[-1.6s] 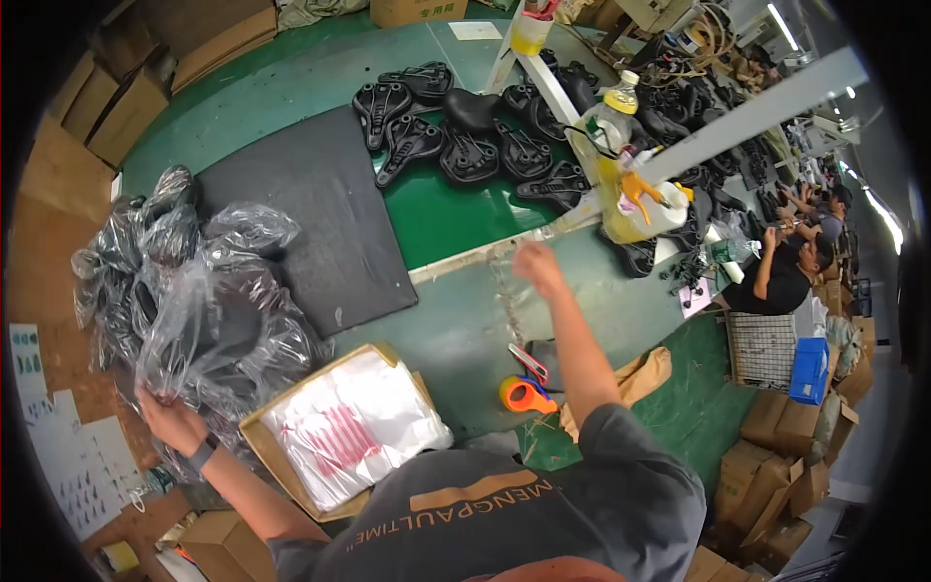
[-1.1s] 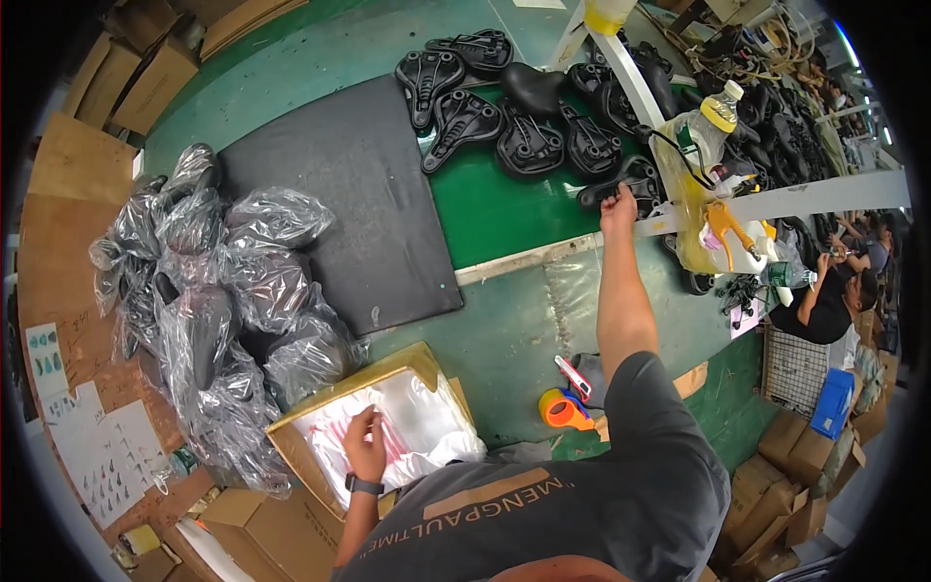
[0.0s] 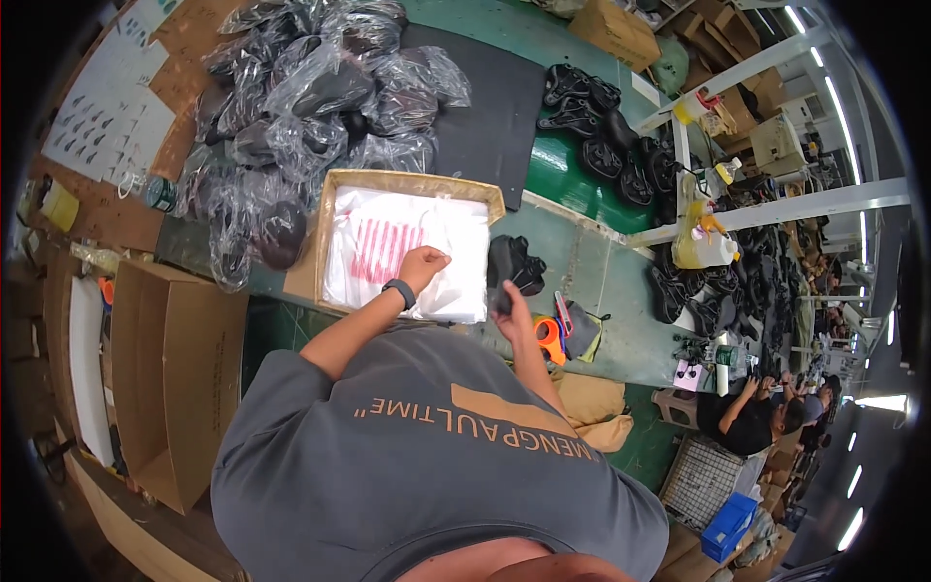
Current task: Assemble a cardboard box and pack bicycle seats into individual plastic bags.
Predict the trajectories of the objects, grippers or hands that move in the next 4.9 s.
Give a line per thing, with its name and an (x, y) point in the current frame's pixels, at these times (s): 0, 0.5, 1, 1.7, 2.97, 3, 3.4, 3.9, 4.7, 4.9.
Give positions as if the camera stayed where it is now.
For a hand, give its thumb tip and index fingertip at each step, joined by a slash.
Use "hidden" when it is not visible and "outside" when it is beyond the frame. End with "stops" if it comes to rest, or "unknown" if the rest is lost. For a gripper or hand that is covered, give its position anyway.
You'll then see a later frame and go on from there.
black bicycle seat: (512, 269) (449, 248) (480, 235) (531, 243) hidden hidden (341, 79) stops
clear plastic bag: (407, 250) (383, 256) (378, 263) (400, 254) hidden hidden (332, 78) stops
black bicycle seat: (666, 295) (666, 295) (666, 295) (666, 295) (666, 295) (666, 295) (666, 295) (652, 301) (517, 300) (523, 292)
left hand: (448, 258)/(444, 260) (434, 289)/(438, 290) (364, 231)/(372, 234) (324, 217)/(334, 212) (427, 231)/(426, 223) (449, 252)/(446, 245) (452, 266)/(443, 267) (441, 288)/(425, 262) (407, 240)/(402, 215) (485, 256)/(475, 250)
right hand: (496, 290)/(495, 288) (457, 299)/(448, 286) (468, 309)/(476, 271) (510, 303)/(496, 286) (527, 353)/(547, 333) (536, 356)/(556, 338) (647, 313)/(644, 321) (627, 288)/(627, 300) (530, 341)/(537, 310) (518, 331)/(538, 308)

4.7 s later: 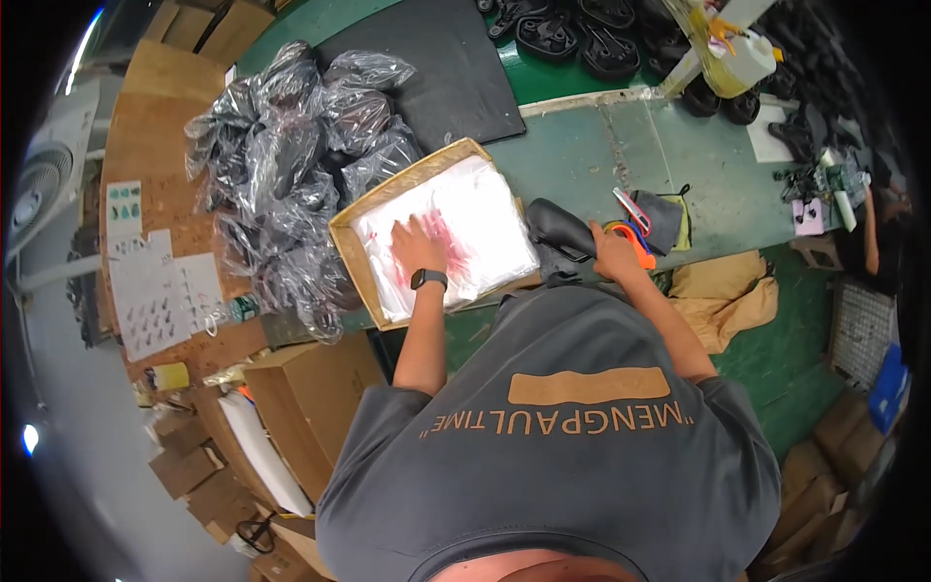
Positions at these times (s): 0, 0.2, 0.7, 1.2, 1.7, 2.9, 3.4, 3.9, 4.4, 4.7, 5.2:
black bicycle seat: (561, 230) (567, 216) (543, 198) (493, 184) (459, 228) (284, 162) stops
clear plastic bag: (444, 240) (440, 240) (438, 243) (454, 247) (428, 238) (278, 168) stops
black bicycle seat: (608, 52) (608, 52) (608, 52) (608, 52) (608, 52) (563, 87) (564, 212) (497, 184) (456, 198) (472, 188) (458, 201)
clear plastic bag: hidden hidden hidden hidden hidden (445, 251) (453, 244) (443, 236) (426, 239) (427, 252) (411, 253)
left hand: (430, 234)/(412, 217) (507, 203)/(497, 202) (494, 240)/(496, 237) (375, 271)/(379, 269) (425, 277)/(427, 271) (503, 217)/(491, 222) (476, 215)/(485, 217) (453, 233)/(458, 226) (392, 270)/(401, 262) (339, 282)/(346, 272) (429, 271)/(441, 265)
right hand: (603, 261)/(595, 224) (586, 256)/(597, 220) (567, 255)/(557, 223) (508, 238)/(500, 238) (486, 280)/(495, 232) (611, 88)/(584, 87) (560, 246)/(600, 207) (507, 246)/(503, 214) (464, 246)/(465, 241) (483, 271)/(475, 243) (467, 270)/(458, 253)

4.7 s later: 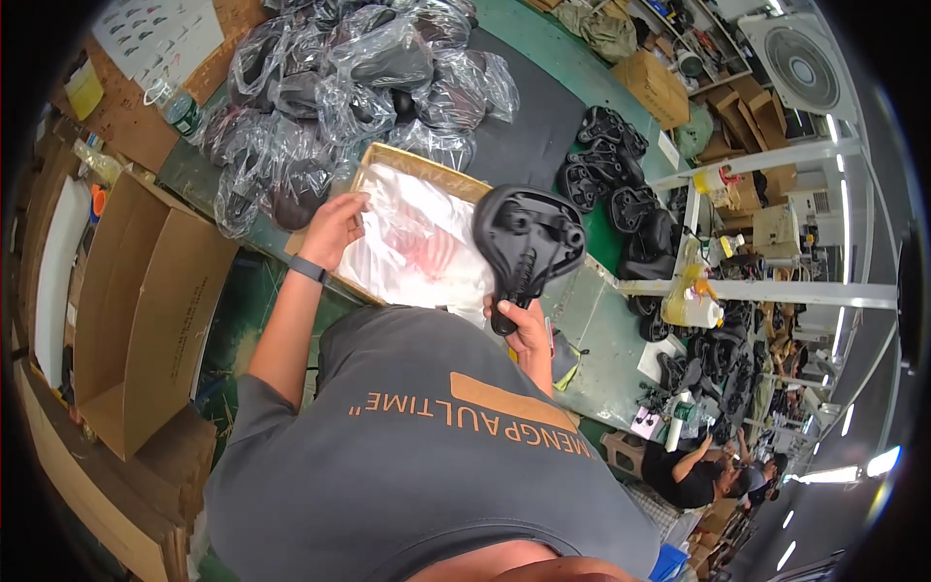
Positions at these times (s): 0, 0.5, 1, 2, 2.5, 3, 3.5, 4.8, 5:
black bicycle seat: (527, 244) (489, 237) (462, 243) (407, 68) (407, 68) (407, 68) (407, 68) hidden hidden
clear plastic bag: (415, 244) (410, 234) (463, 231) (399, 63) (399, 63) (399, 63) (399, 63) hidden hidden
black bicycle seat: (580, 182) (580, 182) (580, 182) (578, 185) (549, 244) (525, 288) (485, 247) (415, 40) (409, 68)
clear plastic bag: hidden hidden hidden (412, 257) (403, 260) (413, 251) (405, 241) (410, 48) (397, 67)
left hand: (356, 196)/(368, 194) (454, 267)/(462, 271) (485, 277)/(485, 279) (486, 238)/(482, 237) (460, 252)/(457, 249) (480, 258)/(472, 259) (450, 259)/(453, 262) (419, 73)/(426, 77) (413, 48)/(404, 46)
right hand: (501, 304)/(502, 279) (489, 293)/(481, 275) (474, 306)/(498, 259) (607, 195)/(593, 201) (580, 277)/(552, 263) (507, 314)/(537, 312) (483, 293)/(484, 279) (548, 260)/(560, 233) (573, 271)/(589, 272)

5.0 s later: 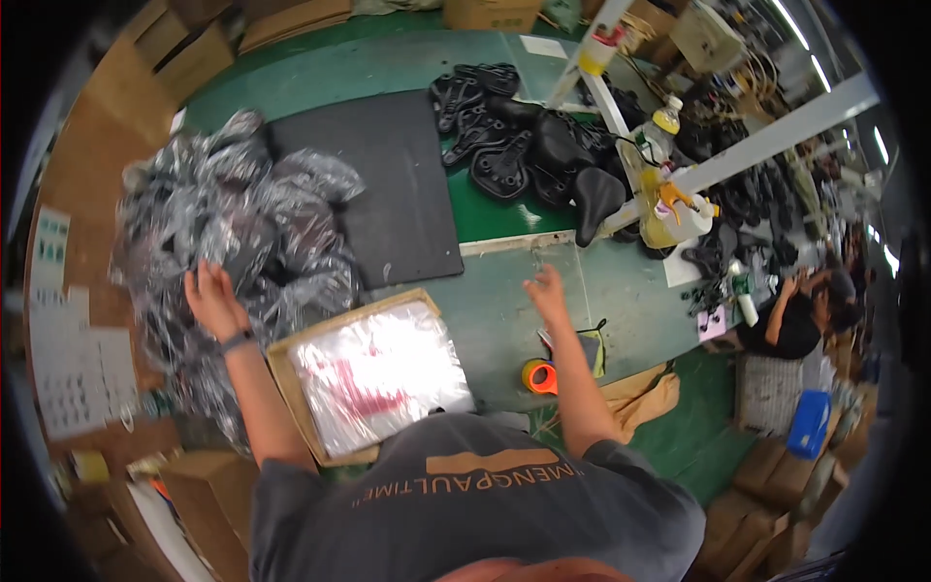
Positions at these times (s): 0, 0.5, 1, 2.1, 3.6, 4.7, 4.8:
black bicycle seat: (596, 199) (592, 190) (521, 310) (380, 398) (363, 441) (384, 423) (385, 419)
clear plastic bag: hidden (370, 366) (390, 364) (363, 437) (338, 459) (357, 505) (358, 496)
left hand: (204, 275)/(201, 272) (440, 359)/(429, 360) (428, 352)/(420, 344) (339, 422)/(346, 419) (388, 444)/(403, 441) (408, 505)/(415, 491) (420, 512)/(427, 498)
right hand: (524, 281)/(543, 262) (567, 218)/(590, 224) (532, 335)/(508, 340) (416, 401)/(409, 392) (413, 445)/(407, 420) (426, 440)/(429, 378) (422, 440)/(428, 375)

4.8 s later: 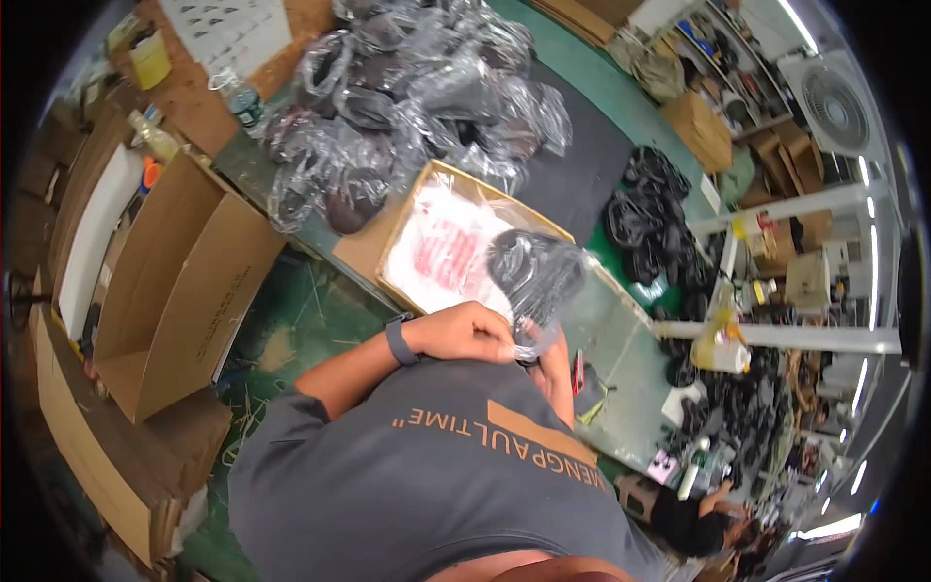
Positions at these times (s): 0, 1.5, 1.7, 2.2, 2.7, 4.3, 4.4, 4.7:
black bicycle seat: hidden (698, 372) (697, 370) (655, 376) (619, 360) stops
black bicycle seat: hidden hidden hidden (682, 346) (670, 338) (651, 372) stops
left hand: (501, 369)/(515, 362) (586, 331)/(588, 321) (602, 311)/(605, 301) (674, 262)/(683, 259) (656, 257)/(676, 252) (514, 310)/(505, 306) (518, 307)/(509, 303) (511, 305)/(509, 288)
right hand: (517, 325)/(553, 288) (657, 380)/(669, 380) (685, 366)/(698, 363) (651, 370)/(663, 374) (678, 333)/(679, 348) (533, 397)/(537, 389) (533, 399)/(539, 388) (524, 401)/(533, 390)

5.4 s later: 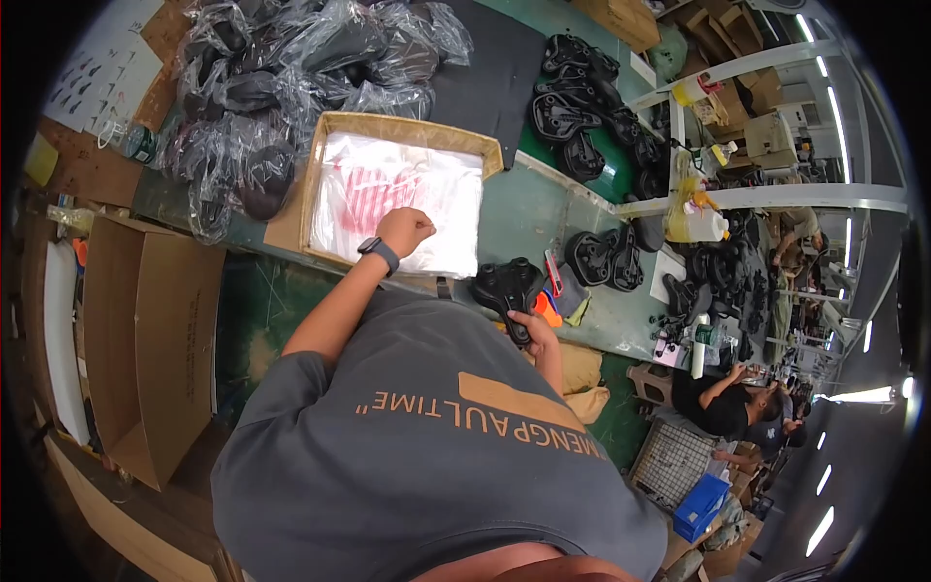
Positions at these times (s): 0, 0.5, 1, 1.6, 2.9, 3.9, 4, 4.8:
black bicycle seat: (589, 256) (589, 256) (589, 256) (588, 248) (516, 263) (511, 170) (528, 173) (500, 154)
black bicycle seat: (508, 291) (463, 193) (440, 208) (277, 48) (362, 40) stops
clear plastic bag: (393, 204) (390, 212) (431, 161) (284, 33) (354, 38) stops
clear plastic bag: hidden hidden hidden (446, 189) (406, 202) (362, 174) (380, 181) (570, 107)
left hand: (434, 232)/(430, 229) (432, 225)/(438, 215) (411, 167)/(413, 172) outside (451, 207)/(450, 212) (322, 159)/(330, 152) (334, 153)/(339, 147) (562, 128)/(567, 130)
right hand: (510, 315)/(511, 312) (486, 241)/(475, 228) (465, 265)/(497, 204) (609, 244)/(614, 257) (512, 288)/(532, 282) (520, 215)/(498, 200) (535, 219)/(511, 197) (529, 189)/(545, 169)

